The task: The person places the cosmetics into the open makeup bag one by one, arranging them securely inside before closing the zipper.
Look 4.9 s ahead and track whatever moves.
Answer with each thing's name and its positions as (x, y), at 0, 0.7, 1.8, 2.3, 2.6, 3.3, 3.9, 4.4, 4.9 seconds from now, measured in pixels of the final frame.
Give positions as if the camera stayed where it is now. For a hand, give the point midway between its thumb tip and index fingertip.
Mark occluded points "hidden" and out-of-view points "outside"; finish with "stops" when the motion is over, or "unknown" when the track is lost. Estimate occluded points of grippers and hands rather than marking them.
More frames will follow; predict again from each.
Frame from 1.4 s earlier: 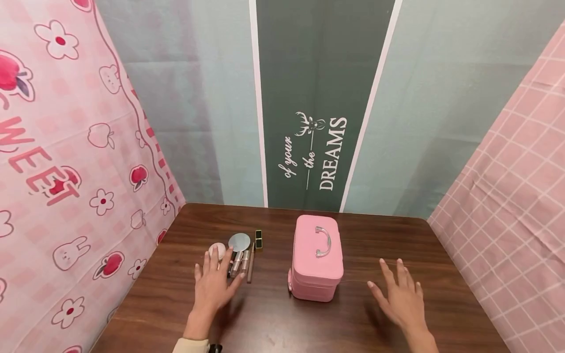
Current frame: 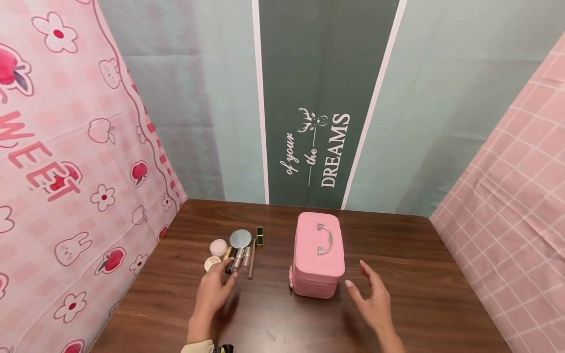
left hand: (237, 268) (228, 272) (235, 255) (238, 250) (239, 245) (244, 239) stops
right hand: (362, 275) (346, 270) (331, 266) (332, 266) (333, 266) (336, 266) (338, 266) stops

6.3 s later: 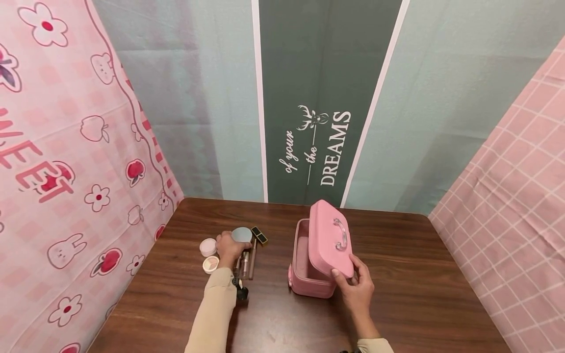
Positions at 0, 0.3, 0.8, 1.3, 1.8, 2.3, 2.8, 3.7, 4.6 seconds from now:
pink makeup case with silver handle: (323, 250) (323, 250) (325, 250) (326, 250) (328, 250) (333, 251) (335, 252) stops
round silver compact: (242, 235) (241, 236) (239, 235) (243, 237) (252, 239) (262, 240) (275, 240) (292, 240) (306, 235)
left hand: (244, 242) (244, 242) (242, 241) (246, 242) (256, 243) (268, 243) (281, 243) (297, 244) (311, 240)
right hand: (350, 266) (353, 266) (357, 267) (365, 267) (374, 267) (384, 263) (383, 260) (393, 267) (394, 268)

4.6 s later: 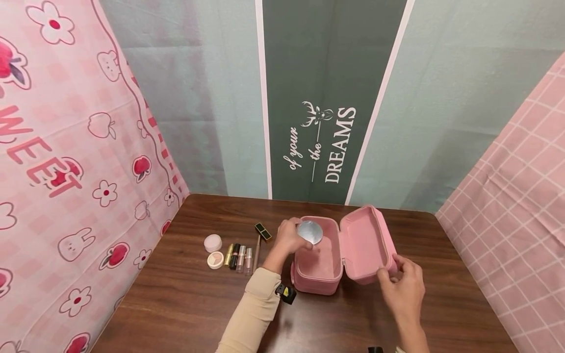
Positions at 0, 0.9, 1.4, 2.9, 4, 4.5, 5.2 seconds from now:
round silver compact: (309, 232) (321, 231) (325, 234) (321, 247) stops
left hand: (314, 237) (324, 237) (329, 241) (335, 245) (322, 249) (313, 252) (292, 262)

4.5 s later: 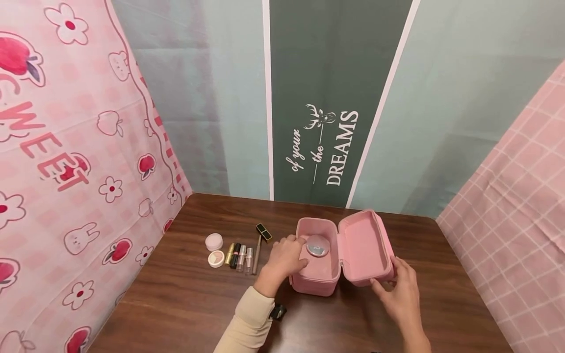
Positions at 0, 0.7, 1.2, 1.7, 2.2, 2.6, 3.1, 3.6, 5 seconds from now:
left hand: (313, 253) (292, 262) (278, 264) (267, 262) (256, 261) (246, 262) (233, 263) (225, 261) (219, 264)

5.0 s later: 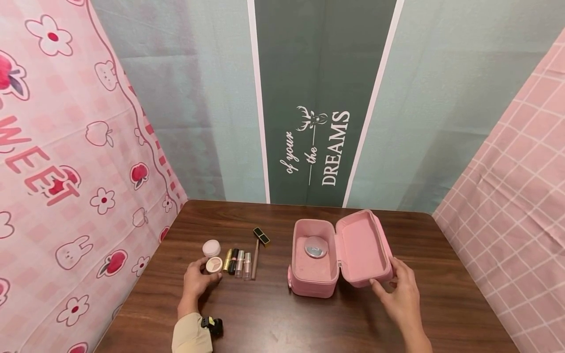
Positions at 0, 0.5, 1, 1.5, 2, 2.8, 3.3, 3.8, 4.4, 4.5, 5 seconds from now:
small cream-colored makeup pot: (214, 265) (214, 264) (214, 263) (216, 260) (218, 263) (235, 261) (252, 259) (269, 254) (278, 249) (279, 248) (284, 247)
left hand: (216, 270) (217, 270) (217, 268) (219, 266) (222, 268) (239, 267) (257, 266) (274, 258) (284, 254) (285, 254) (289, 252)

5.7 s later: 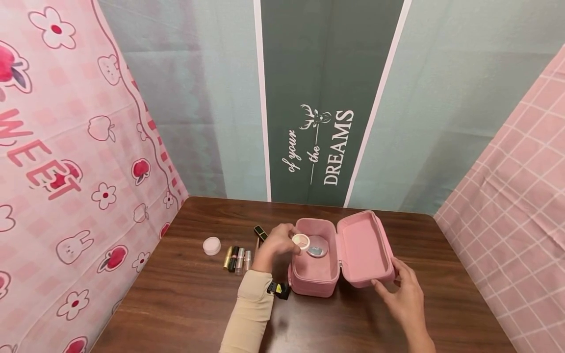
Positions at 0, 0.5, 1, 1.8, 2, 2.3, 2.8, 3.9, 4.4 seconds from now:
small cream-colored makeup pot: (300, 241) (308, 240) (315, 242) (322, 249) (324, 252) (326, 255) (324, 264) stops
left hand: (305, 248) (313, 247) (317, 249) (323, 256) (325, 259) stops

